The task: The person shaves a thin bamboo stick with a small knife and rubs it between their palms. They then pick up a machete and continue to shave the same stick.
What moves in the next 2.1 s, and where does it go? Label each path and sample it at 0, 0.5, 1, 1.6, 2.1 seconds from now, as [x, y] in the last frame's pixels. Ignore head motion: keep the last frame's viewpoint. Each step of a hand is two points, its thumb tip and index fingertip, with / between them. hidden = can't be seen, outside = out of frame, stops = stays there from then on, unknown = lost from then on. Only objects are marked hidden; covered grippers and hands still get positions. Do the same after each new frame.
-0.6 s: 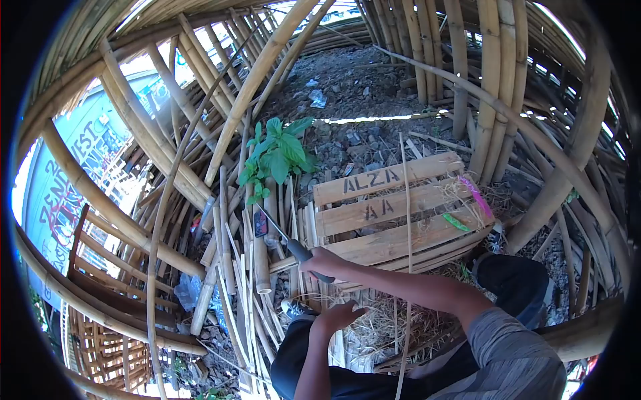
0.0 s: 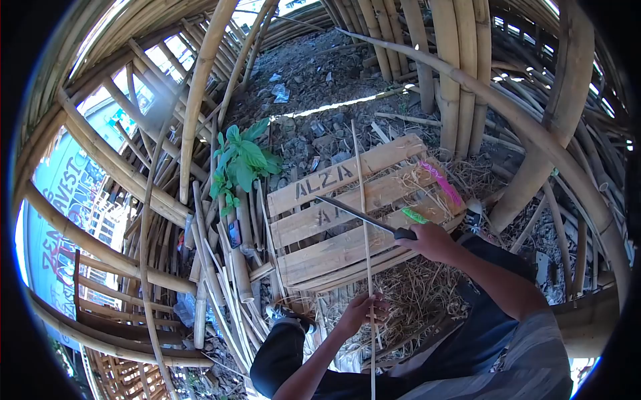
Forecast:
machete with dark handle: [369, 219] [358, 223] [332, 286] [336, 273] [334, 280]
thin bamboo stick: [369, 262] [358, 253] [345, 278] [350, 302] [351, 305]
left hand: [370, 295]/[378, 296] [355, 288]/[363, 296] [341, 331]/[342, 343] [351, 354]/[355, 365] [352, 365]/[357, 376]
right hand: [398, 245]/[416, 241] [390, 254]/[398, 250] [377, 303]/[381, 288] [385, 294]/[390, 287] [385, 293]/[386, 283]

